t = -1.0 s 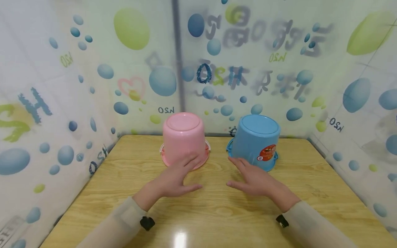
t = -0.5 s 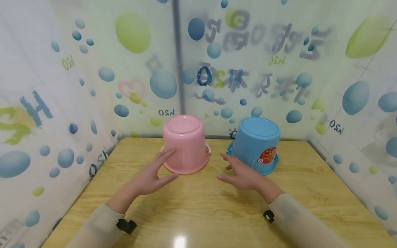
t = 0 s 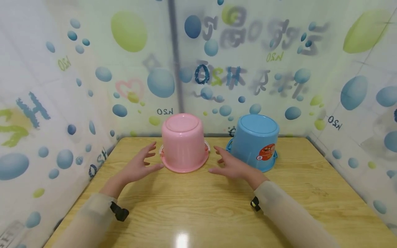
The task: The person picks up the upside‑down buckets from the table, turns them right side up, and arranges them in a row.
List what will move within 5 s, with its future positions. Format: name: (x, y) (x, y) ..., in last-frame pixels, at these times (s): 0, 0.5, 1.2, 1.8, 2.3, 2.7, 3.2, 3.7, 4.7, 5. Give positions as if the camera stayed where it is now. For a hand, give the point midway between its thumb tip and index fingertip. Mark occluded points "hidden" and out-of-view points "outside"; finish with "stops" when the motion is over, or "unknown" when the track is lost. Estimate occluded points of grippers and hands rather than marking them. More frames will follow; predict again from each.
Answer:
pink plastic bucket: (184, 143) (184, 143) (184, 143) (184, 143) (183, 141) (183, 141) (184, 139) (183, 133) (186, 141) (186, 141)
left hand: (157, 153) (161, 149) (163, 151) (164, 151) (162, 150) (162, 151) (159, 149) (157, 146) (157, 142) (157, 142)
right hand: (208, 156) (203, 151) (199, 150) (200, 150) (199, 148) (200, 148) (201, 146) (201, 142) (203, 139) (205, 142)

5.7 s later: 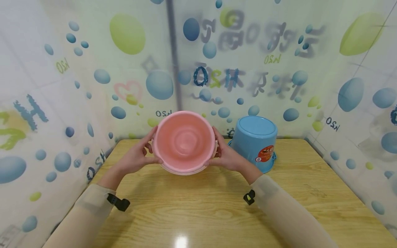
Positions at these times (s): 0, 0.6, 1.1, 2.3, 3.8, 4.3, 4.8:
left hand: (157, 144) (156, 142) (156, 138) (158, 131) (150, 134) (148, 144) (173, 161)
right hand: (206, 143) (206, 143) (206, 138) (203, 127) (210, 129) (219, 148) (227, 166)

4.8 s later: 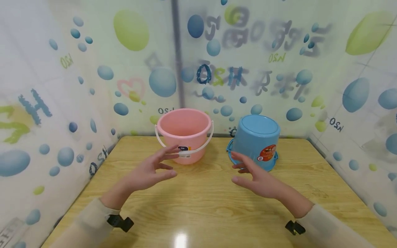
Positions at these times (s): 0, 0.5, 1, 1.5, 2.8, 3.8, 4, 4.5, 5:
blue plastic bucket: (256, 143) (256, 143) (256, 143) (256, 143) (256, 144) (256, 137) (257, 135) (255, 134) (254, 131)
left hand: (175, 158) (208, 174) (226, 172) (231, 160) (233, 151) (232, 145) (233, 143) (231, 143) (228, 140)
right hand: (229, 164) (241, 177) (263, 175) (275, 166) (269, 158) (274, 151) (275, 150) (274, 150) (274, 146)

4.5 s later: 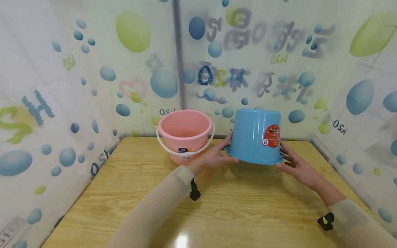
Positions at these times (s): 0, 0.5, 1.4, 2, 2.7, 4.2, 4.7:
left hand: (232, 145) (229, 142) (230, 140) (228, 140) (228, 138) (230, 130) (230, 128)
right hand: (276, 152) (276, 148) (276, 145) (278, 145) (277, 145) (278, 134) (277, 132)

